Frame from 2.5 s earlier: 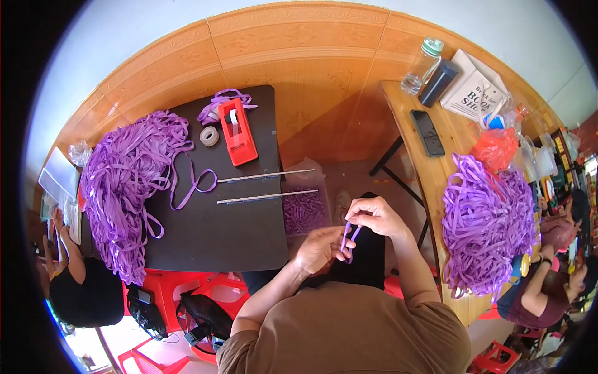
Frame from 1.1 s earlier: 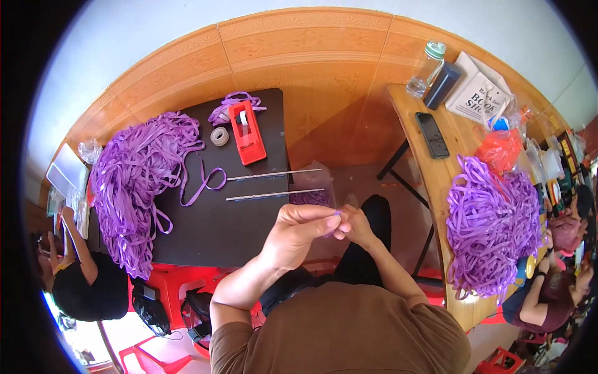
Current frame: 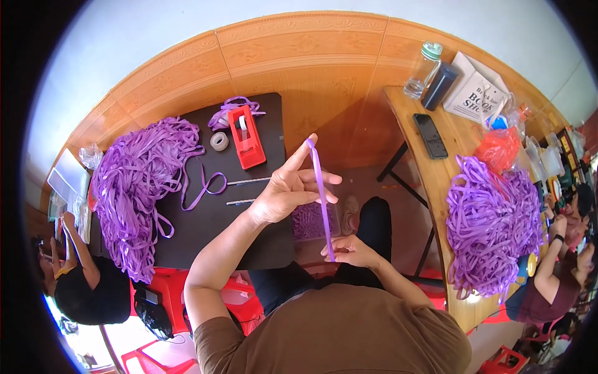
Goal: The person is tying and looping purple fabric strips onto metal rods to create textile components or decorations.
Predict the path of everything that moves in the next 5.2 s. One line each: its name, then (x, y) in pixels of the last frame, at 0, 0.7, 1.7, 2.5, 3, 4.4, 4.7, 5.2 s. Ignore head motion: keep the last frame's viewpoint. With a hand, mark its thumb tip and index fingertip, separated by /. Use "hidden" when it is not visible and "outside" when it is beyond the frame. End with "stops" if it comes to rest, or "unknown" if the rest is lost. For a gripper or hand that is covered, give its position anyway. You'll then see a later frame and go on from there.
purple ribbon loop: (322, 199) (324, 208) (337, 247) (332, 258) (337, 242) (320, 178) (307, 180) (307, 200)
left hand: (319, 196)/(314, 137) (321, 192)/(320, 153) (323, 229)/(330, 224) (333, 235)/(345, 245) (329, 243)/(329, 239) (324, 194)/(325, 187) (310, 192)/(312, 186) (315, 218)/(321, 216)
right hand: (330, 259)/(326, 256) (333, 257)/(327, 252) (347, 220)/(341, 218) (348, 236)/(346, 233) (346, 235)/(343, 231) (321, 167)/(316, 161) (309, 170)/(304, 164) (310, 206)/(307, 204)

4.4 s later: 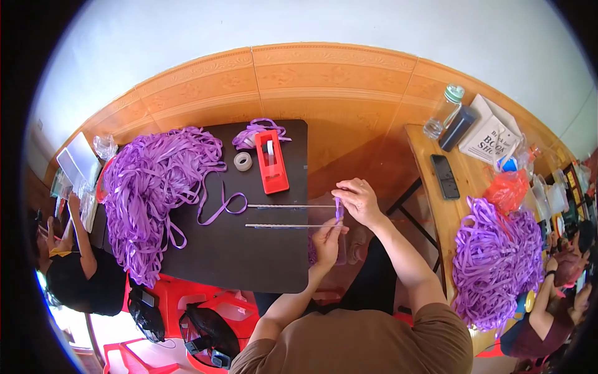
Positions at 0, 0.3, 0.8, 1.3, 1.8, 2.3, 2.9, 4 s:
purple ribbon loop: (338, 209) (326, 209) (322, 228) (324, 237) (321, 254) (322, 253) (323, 261) (327, 229)
left hand: (340, 225)/(342, 218) (327, 222)/(330, 216) (329, 247)/(334, 245) (327, 271)/(331, 268) (323, 279)/(319, 278) (324, 281)/(326, 283) (323, 288)/(327, 289) (324, 285)/(332, 274)
right hand: (341, 199)/(337, 193) (328, 201)/(325, 195) (324, 235)/(321, 232) (325, 285)/(324, 282) (321, 308)/(319, 305) (323, 308)/(320, 305) (330, 257)/(322, 248) (339, 208)/(330, 208)

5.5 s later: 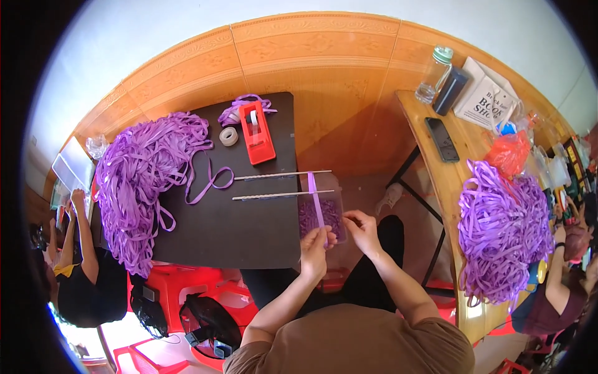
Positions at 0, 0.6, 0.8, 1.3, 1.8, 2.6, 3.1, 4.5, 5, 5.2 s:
purple ribbon loop: (316, 201) (317, 206) (318, 206) (317, 206) (319, 210) (316, 207) (316, 173) (312, 185) stops
left hand: (321, 230)/(329, 229) (325, 246)/(331, 248) (324, 246)/(331, 248) (327, 248)/(327, 247) (322, 251)/(330, 253) (323, 250)/(326, 243) (329, 209)/(324, 198) (316, 195)/(318, 187) (319, 200)/(320, 193) (296, 193)/(318, 192)
right hand: (346, 219)/(343, 218) (320, 225)/(319, 228) (320, 224)/(319, 228) (318, 225)/(318, 230) (332, 224)/(327, 220) (317, 242)/(312, 235) (307, 151)/(309, 152) (319, 199)/(314, 199) (316, 198)/(311, 203) (318, 200)/(312, 207)

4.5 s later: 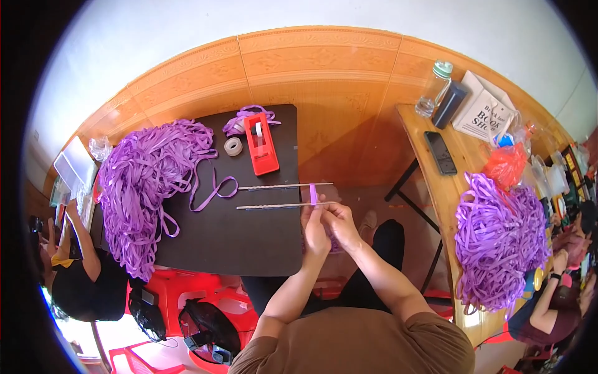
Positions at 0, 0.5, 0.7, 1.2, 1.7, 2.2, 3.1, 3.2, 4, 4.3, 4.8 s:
left hand: (317, 206)/(319, 198) (321, 210)/(322, 204) (299, 204)/(319, 203) (283, 196)/(320, 206) (287, 198)/(325, 203) (291, 199)/(328, 202) (290, 201)/(326, 204) (290, 201)/(325, 205) (289, 203)/(323, 206) (291, 204)/(323, 206) (295, 204)/(324, 203)
right hand: (320, 210)/(315, 209) (318, 209)/(313, 213) (319, 211)/(314, 217) (307, 175)/(305, 175) (264, 149)/(268, 154) (265, 148)/(266, 152) (288, 175)/(291, 175) (289, 174)/(293, 175) (318, 198)/(327, 198) stops

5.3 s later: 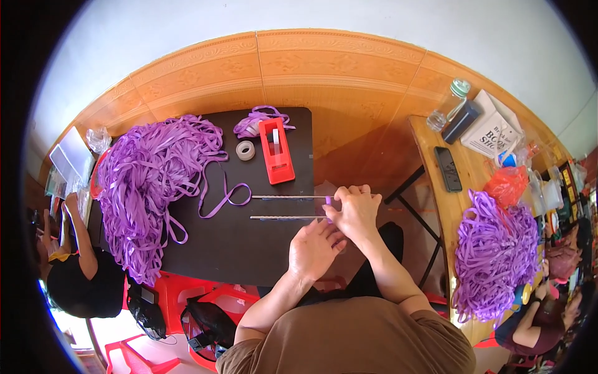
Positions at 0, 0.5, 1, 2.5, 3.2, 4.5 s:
right hand: (329, 207)/(343, 201) (337, 205)/(347, 203) (345, 209)/(343, 210) (343, 204)/(335, 191) (328, 206)/(329, 191) (332, 206)/(326, 191)

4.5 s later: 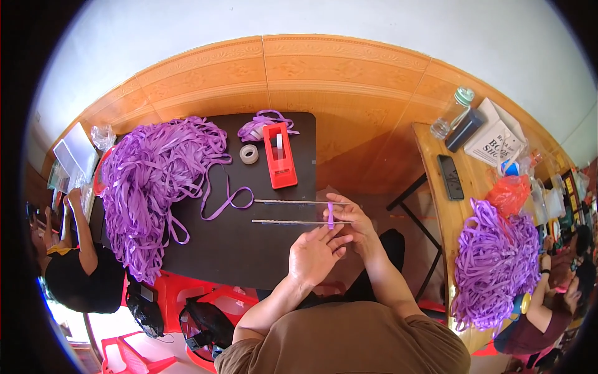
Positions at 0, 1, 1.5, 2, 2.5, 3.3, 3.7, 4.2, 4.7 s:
purple ribbon loop: (331, 215) (330, 219) (362, 221) hidden hidden hidden hidden hidden hidden
purple ribbon loop: (227, 200) (227, 200) (227, 200) (228, 203) (255, 239) (374, 241) (390, 241) (381, 238) (344, 260)
left hand: (312, 231)/(335, 225) (324, 236)/(335, 220) (359, 261)/(372, 251) (220, 217)/(216, 210) (297, 258)/(299, 253) (358, 270)/(366, 239) (374, 257)/(375, 240) (371, 259)/(376, 252) (354, 259)/(359, 250)
right hand: (333, 212)/(328, 197) (328, 207)/(329, 202) (362, 208)/(360, 205) (357, 220)/(357, 215) (309, 266)/(300, 252) (389, 232)/(391, 228) (403, 232)/(406, 226) (400, 217)/(401, 210) (364, 259)/(360, 248)

